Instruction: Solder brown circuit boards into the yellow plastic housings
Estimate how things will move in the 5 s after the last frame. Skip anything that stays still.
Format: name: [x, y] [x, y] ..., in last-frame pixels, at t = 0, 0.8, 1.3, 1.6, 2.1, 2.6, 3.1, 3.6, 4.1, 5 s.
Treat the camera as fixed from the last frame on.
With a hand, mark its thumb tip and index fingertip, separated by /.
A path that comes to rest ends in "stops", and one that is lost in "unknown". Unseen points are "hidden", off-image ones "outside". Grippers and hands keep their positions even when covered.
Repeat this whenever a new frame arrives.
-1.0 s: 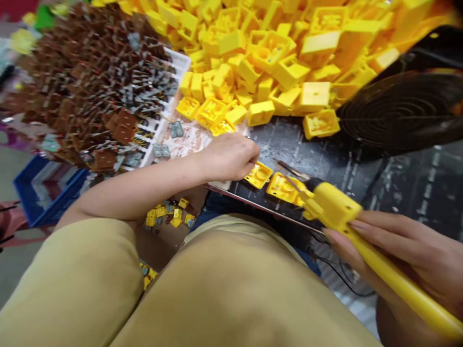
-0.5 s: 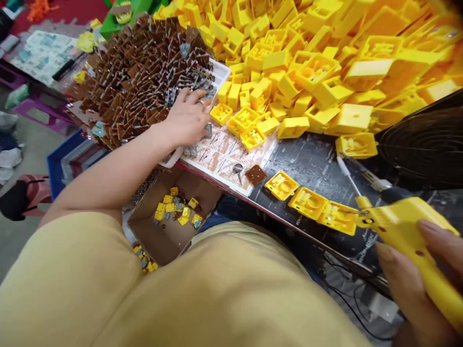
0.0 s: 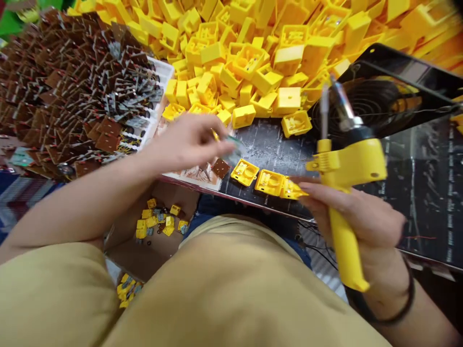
yellow soldering gun: [347, 169] [381, 188] [360, 198] [349, 196] [300, 159] [334, 208] [306, 205] [333, 204] [335, 209] [338, 216]
brown circuit board: [233, 147] [311, 187] [306, 196] [298, 202] hidden hidden hidden hidden hidden hidden
left hand: [238, 144]/[220, 146] [284, 188]/[279, 174] [320, 180]/[297, 179] [310, 178]/[285, 179] [247, 168]/[246, 169] [245, 167]/[244, 169] [246, 167]/[242, 168] [245, 167]/[241, 168] [249, 175]/[244, 179] [248, 173]/[243, 178]
right hand: [291, 197]/[293, 187] [298, 200]/[305, 193] [290, 204]/[294, 198] [283, 209]/[295, 205] [263, 191]/[272, 174] [329, 232]/[342, 208] [310, 225]/[325, 228] [341, 227]/[335, 211] unknown

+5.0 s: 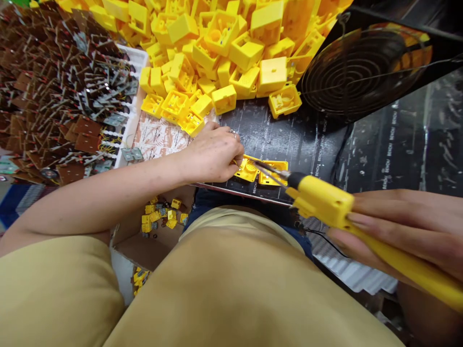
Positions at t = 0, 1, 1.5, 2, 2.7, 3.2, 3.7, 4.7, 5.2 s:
yellow soldering gun: [324, 202] hidden hidden [375, 167] [318, 155] [322, 156] [317, 148] [344, 129] [335, 154]
yellow plastic housing: [247, 169] [247, 169] [247, 169] [247, 169] [252, 172] [247, 158] stops
brown circuit board: [132, 154] [132, 154] [132, 154] [132, 154] [132, 154] [164, 155] [218, 155] [259, 179] [201, 171]
left hand: [233, 162]/[229, 168] [231, 164]/[229, 167] [232, 165]/[227, 170] [232, 163]/[226, 169] [248, 184]/[258, 157] [132, 162]/[139, 159] [208, 160]/[212, 162] [235, 179]/[248, 181] [239, 143]/[229, 152]

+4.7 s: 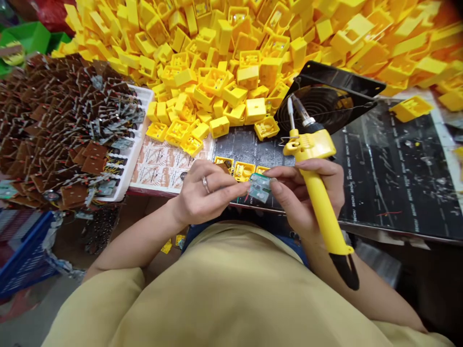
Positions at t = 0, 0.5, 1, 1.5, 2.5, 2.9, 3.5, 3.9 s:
yellow soldering gun: [313, 148] [311, 166] [346, 170] [339, 182] [326, 203] [316, 202] [314, 202] [308, 201]
brown circuit board: [259, 188] [213, 184] hidden hidden hidden hidden hidden hidden
left hand: [238, 189]/[250, 190] [244, 160]/[233, 168] [247, 172]/[245, 174] [248, 173]/[247, 176] [251, 169]/[247, 175] [251, 166]/[251, 169] stops
right hand: [268, 186]/[295, 171] [261, 200]/[274, 184] [304, 205]/[313, 189] unknown

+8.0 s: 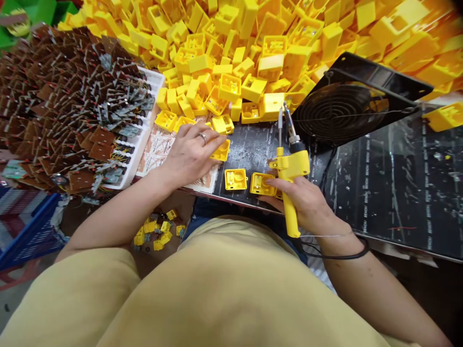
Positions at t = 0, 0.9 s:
yellow soldering gun: [292, 166] [301, 163]
yellow plastic housing: [221, 149] [221, 176]
left hand: [216, 159]/[224, 139] [194, 165]/[199, 145]

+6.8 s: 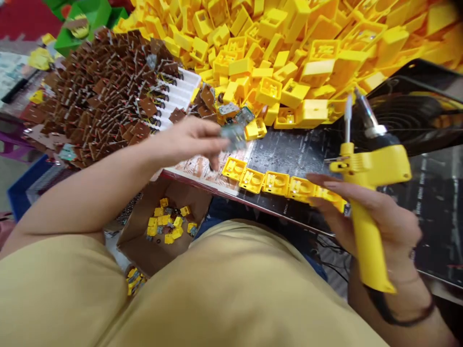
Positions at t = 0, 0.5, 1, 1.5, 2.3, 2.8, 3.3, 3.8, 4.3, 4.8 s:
yellow soldering gun: hidden [346, 168] [315, 174] [314, 156] [343, 166] [316, 189] [296, 205] [287, 205] [299, 203] [285, 197]
brown circuit board: [235, 135] [292, 187] [269, 188] hidden hidden hidden hidden hidden hidden hidden
left hand: [240, 152]/[223, 155] [264, 196]/[275, 191] [279, 179]/[276, 180] [230, 181]/[232, 181] [234, 172]/[238, 175] [233, 175]/[234, 176] [229, 176]/[234, 180] [231, 175]/[232, 179] [235, 167]/[238, 170] [236, 165]/[236, 169]

